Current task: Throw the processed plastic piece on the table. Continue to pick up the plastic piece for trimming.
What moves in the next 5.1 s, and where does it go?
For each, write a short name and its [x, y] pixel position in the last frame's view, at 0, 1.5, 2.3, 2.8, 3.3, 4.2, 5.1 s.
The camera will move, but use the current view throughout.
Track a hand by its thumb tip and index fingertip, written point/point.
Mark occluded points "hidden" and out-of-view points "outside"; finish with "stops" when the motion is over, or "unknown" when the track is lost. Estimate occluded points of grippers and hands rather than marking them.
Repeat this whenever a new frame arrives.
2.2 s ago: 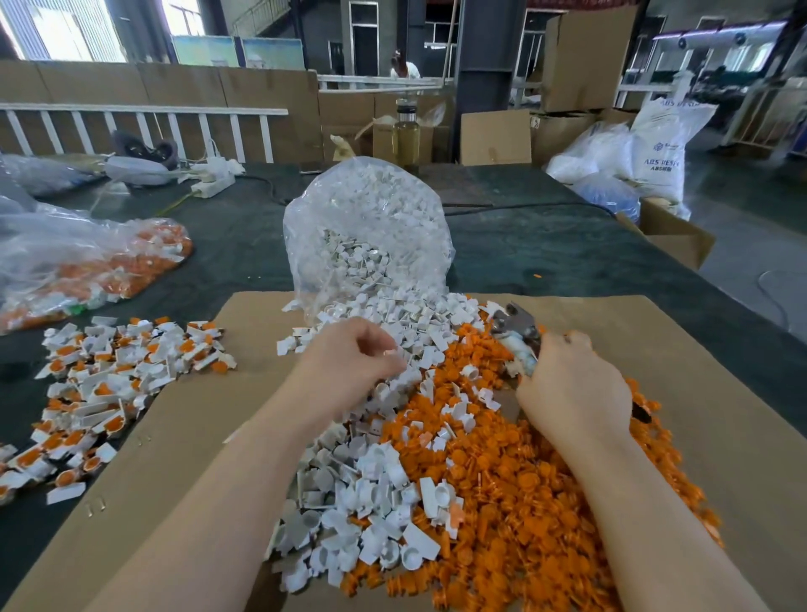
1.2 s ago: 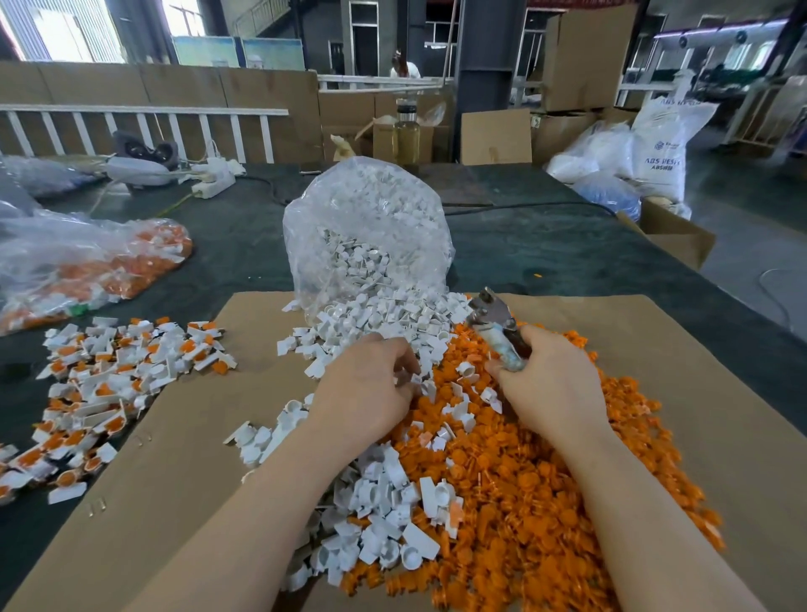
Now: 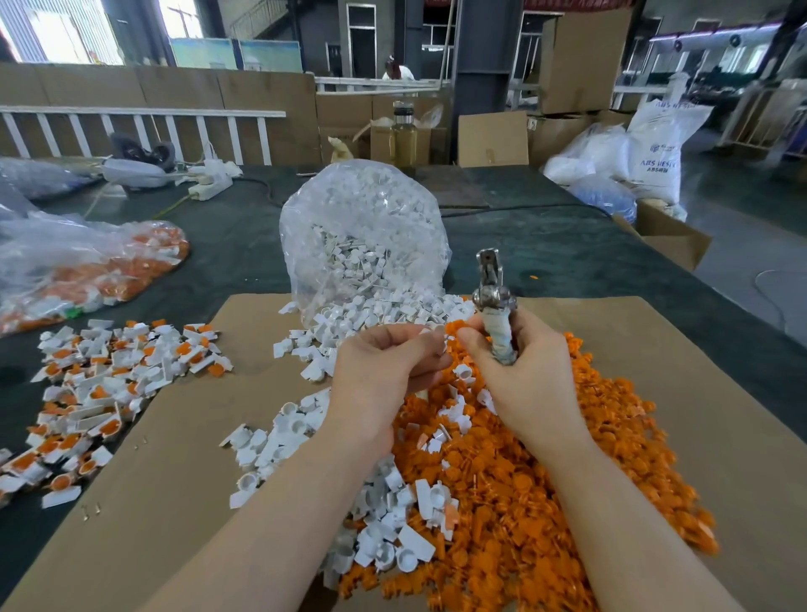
metal pliers with taped handle: [497, 312] [481, 330] [470, 345] [498, 327] [504, 357] [492, 357] [495, 312]
white plastic piece: [425, 332] [422, 320] [421, 320] [212, 325] hidden hidden hidden
orange plastic cap: [454, 327] [437, 320] [435, 320] [203, 322] hidden hidden hidden
left hand: [442, 335]/[436, 336] [434, 319]/[428, 318] [430, 321]/[428, 320] [200, 322]/[211, 317] [219, 284]/[228, 284] [395, 371]/[392, 371] [426, 349]/[411, 330]
right hand: [460, 327]/[468, 327] [465, 361]/[463, 350] [471, 375]/[460, 378] [499, 351]/[504, 353] [515, 381]/[524, 382] [498, 373]/[506, 372] [463, 334]/[469, 334]

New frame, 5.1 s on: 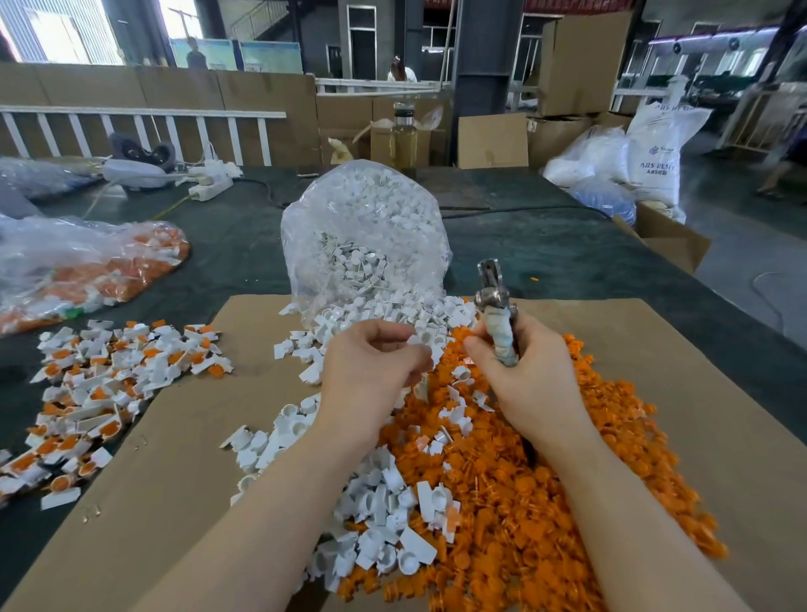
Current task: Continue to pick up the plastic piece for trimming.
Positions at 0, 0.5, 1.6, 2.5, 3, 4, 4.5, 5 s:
metal pliers with taped handle: [497, 314] [498, 313] [490, 317] [481, 337] [476, 351] [514, 346] [496, 362] [485, 361]
white plastic piece: [415, 341] [439, 334] [445, 337] [422, 321] [426, 327] hidden hidden hidden
orange plastic cap: [462, 333] [455, 331] [460, 332] [436, 321] [441, 327] hidden hidden hidden
left hand: [427, 351]/[413, 332] [452, 342]/[442, 336] [458, 337]/[453, 338] [433, 323]/[427, 325] [436, 332]/[433, 333] [196, 420]/[174, 388] [384, 366]/[391, 359] [384, 348]/[396, 347]
right hand: [464, 336]/[471, 336] [459, 331]/[473, 327] [457, 340]/[469, 340] [462, 372]/[460, 361] [471, 383]/[461, 386] [520, 370]/[535, 365] [502, 384]/[512, 376] [492, 382]/[497, 376]

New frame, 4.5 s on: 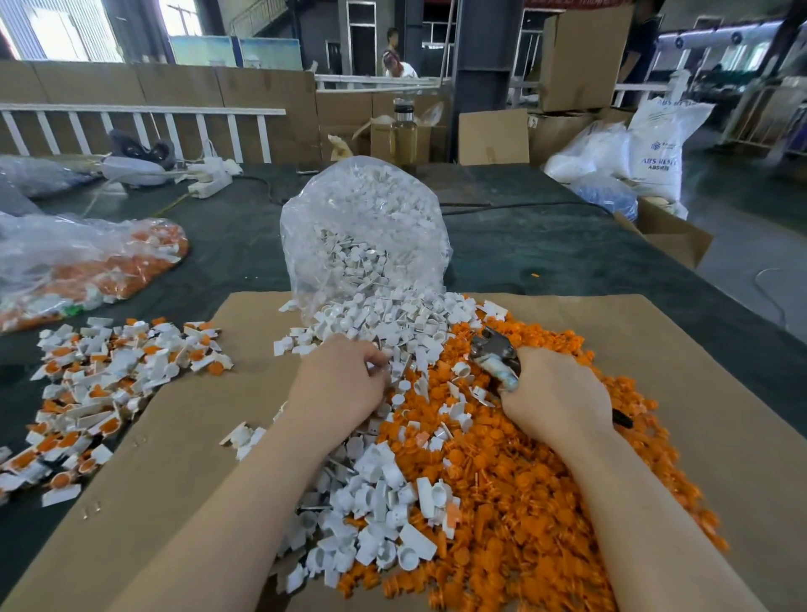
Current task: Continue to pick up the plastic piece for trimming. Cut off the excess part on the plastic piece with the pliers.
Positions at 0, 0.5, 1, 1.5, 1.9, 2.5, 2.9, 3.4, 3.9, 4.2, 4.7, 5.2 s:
metal pliers with taped handle: [497, 358] [486, 358] [507, 317] [477, 319] [476, 318] [501, 308] [495, 312] [489, 311] [477, 316] [482, 327] [475, 345] [471, 344]
white plastic piece: [372, 366] [376, 353] [402, 330] [427, 339] [421, 338] [426, 329] [444, 328] [447, 330] [437, 329] [422, 322] stops
orange plastic cap: hidden hidden hidden [460, 335] [460, 332] [461, 328] [458, 328] [458, 328] [452, 331] [436, 322] [442, 320] hidden
left hand: [384, 362]/[392, 356] [385, 344]/[397, 343] [418, 336]/[416, 325] [453, 346]/[449, 337] [450, 341]/[438, 343] [440, 339]/[436, 336] [455, 339]/[447, 337] [456, 337]/[450, 335] [448, 328]/[441, 335] [433, 322]/[425, 326] stops
right hand: [503, 380]/[513, 372] [492, 379]/[498, 372] [500, 346]/[503, 337] [463, 355]/[456, 335] [447, 350]/[453, 334] [467, 330]/[474, 331] [464, 328]/[474, 335] [461, 328]/[471, 334] [459, 338]/[459, 340] [465, 353]/[466, 351] [458, 375]/[454, 370] [465, 370]/[461, 374]

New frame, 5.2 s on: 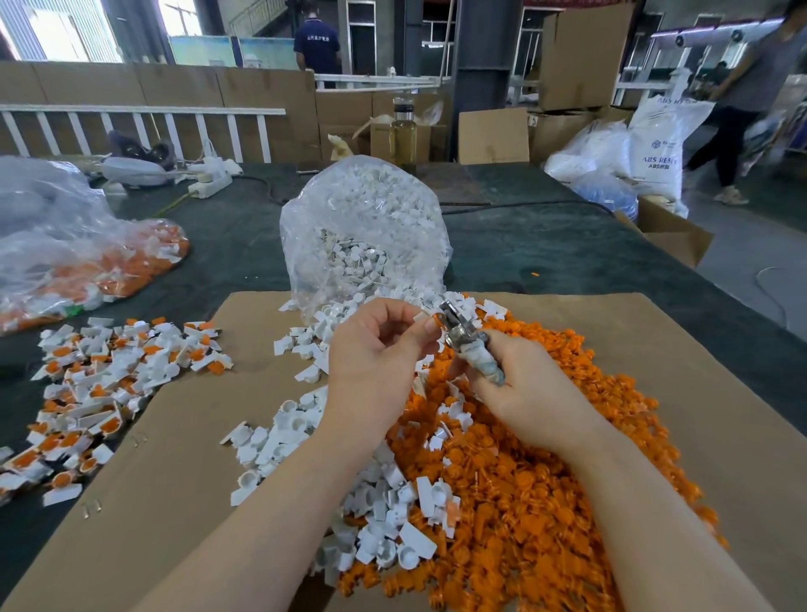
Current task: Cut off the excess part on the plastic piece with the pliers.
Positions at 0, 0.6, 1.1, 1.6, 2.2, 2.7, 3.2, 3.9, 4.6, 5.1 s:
metal pliers with taped handle: [470, 343] [492, 330] [496, 359] [484, 355] [488, 330] [499, 315] [487, 312] [496, 310] [477, 316] [480, 338]
white plastic piece: hidden hidden hidden hidden [384, 345] [400, 337] [423, 328] [443, 326] [437, 327] [429, 317]
orange plastic cap: hidden hidden hidden hidden hidden hidden [453, 331] [459, 324] [451, 327] [443, 318]
left hand: [430, 321]/[428, 321] [137, 405]/[168, 331] [381, 364]/[383, 363] [379, 372]/[387, 366] [393, 339]/[392, 336] [413, 338]/[417, 313] [438, 336]/[430, 337] [450, 337]/[445, 340] [447, 327]/[438, 337] [439, 319]/[433, 328]
right hand: [464, 369]/[460, 373] [492, 351]/[502, 360] [506, 379]/[515, 370] [483, 371]/[492, 364] [479, 345]/[494, 351] [477, 331]/[488, 329] [460, 333]/[465, 332] [458, 325]/[471, 329] [454, 338]/[457, 333] [462, 372]/[460, 362]

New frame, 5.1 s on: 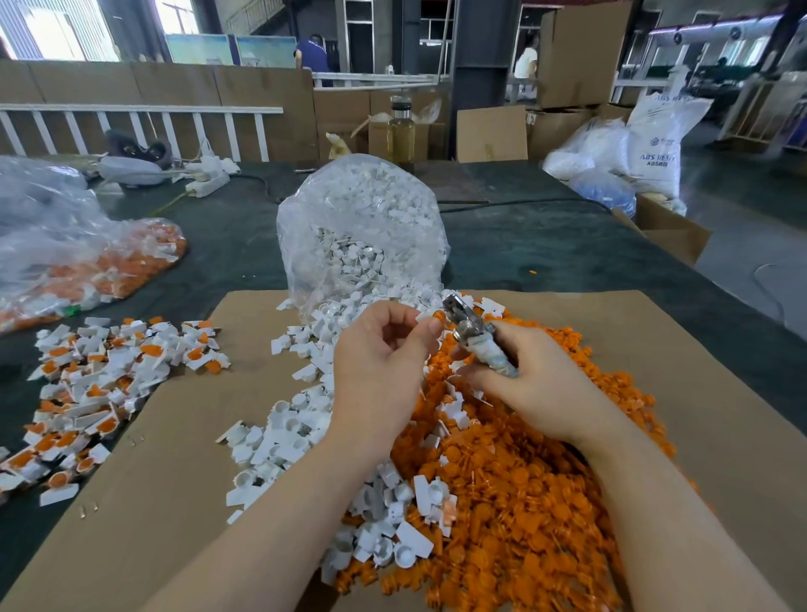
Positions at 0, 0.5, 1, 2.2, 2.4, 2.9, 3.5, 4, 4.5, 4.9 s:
metal pliers with taped handle: [477, 336] [475, 340] [474, 336] [484, 351] [486, 347] [494, 316] [489, 310] stops
white plastic piece: [425, 314] [427, 314] [398, 305] hidden hidden hidden hidden hidden hidden hidden
white plastic piece: hidden hidden hidden hidden hidden [389, 328] [412, 323] [427, 322] [441, 321] [444, 325]
orange plastic cap: [439, 315] [441, 317] [411, 302] hidden hidden hidden hidden hidden hidden hidden
left hand: [435, 316]/[429, 325] [435, 321]/[430, 324] [409, 308]/[408, 311] [375, 394]/[393, 381] [383, 401]/[384, 385] [386, 334]/[400, 319] [423, 327]/[426, 323] [435, 326]/[428, 328] [448, 325]/[441, 323] [452, 331]/[451, 327]
right hand: [458, 369]/[456, 359] [459, 368]/[452, 368] [466, 359]/[471, 366] [490, 371]/[500, 371] [485, 364]/[498, 363] [479, 337]/[487, 338] [457, 328]/[469, 330] stops

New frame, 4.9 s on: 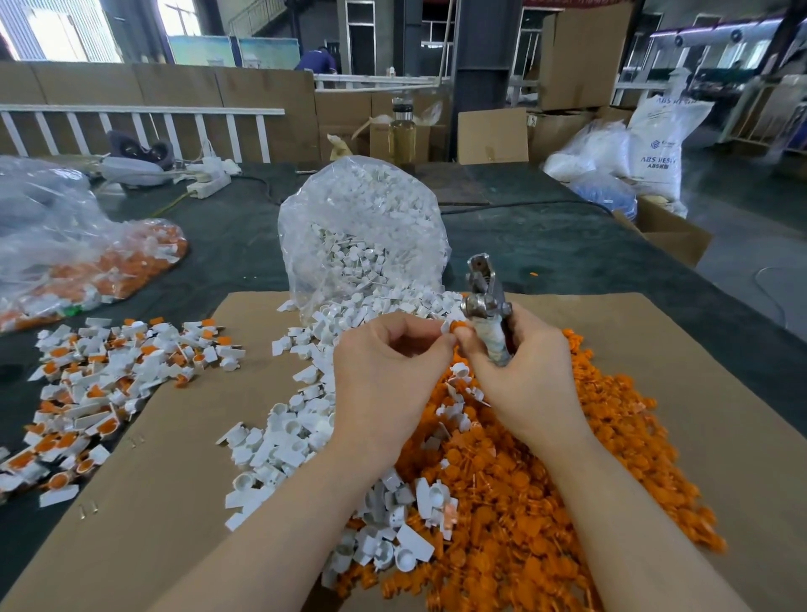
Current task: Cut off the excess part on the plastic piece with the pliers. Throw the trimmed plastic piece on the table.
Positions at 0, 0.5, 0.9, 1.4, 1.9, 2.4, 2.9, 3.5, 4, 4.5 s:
metal pliers with taped handle: [487, 310] [484, 322] [475, 339] [472, 342] [476, 334] [494, 332] [461, 353] [542, 314] [493, 345] [474, 338]
white plastic piece: [445, 327] [424, 316] [427, 313] [424, 316] [306, 298] hidden hidden hidden hidden hidden
orange plastic cap: [458, 326] [437, 320] [440, 316] [438, 319] [297, 290] hidden hidden hidden hidden hidden
left hand: [453, 333]/[452, 329] [434, 318]/[427, 321] [434, 318]/[431, 316] [434, 323]/[434, 320] [309, 295]/[311, 296] [185, 322]/[202, 320] [470, 344]/[463, 349] [360, 348]/[332, 326] [365, 368]/[342, 356] [391, 376]/[400, 340]
right hand: [457, 329]/[465, 329] [459, 346]/[460, 339] [454, 371]/[455, 360] [468, 367]/[459, 372] [469, 360]/[475, 364] [495, 357]/[505, 360] [470, 381]/[474, 363] [569, 367]/[590, 350] [517, 384]/[526, 373] [478, 372]/[472, 363]

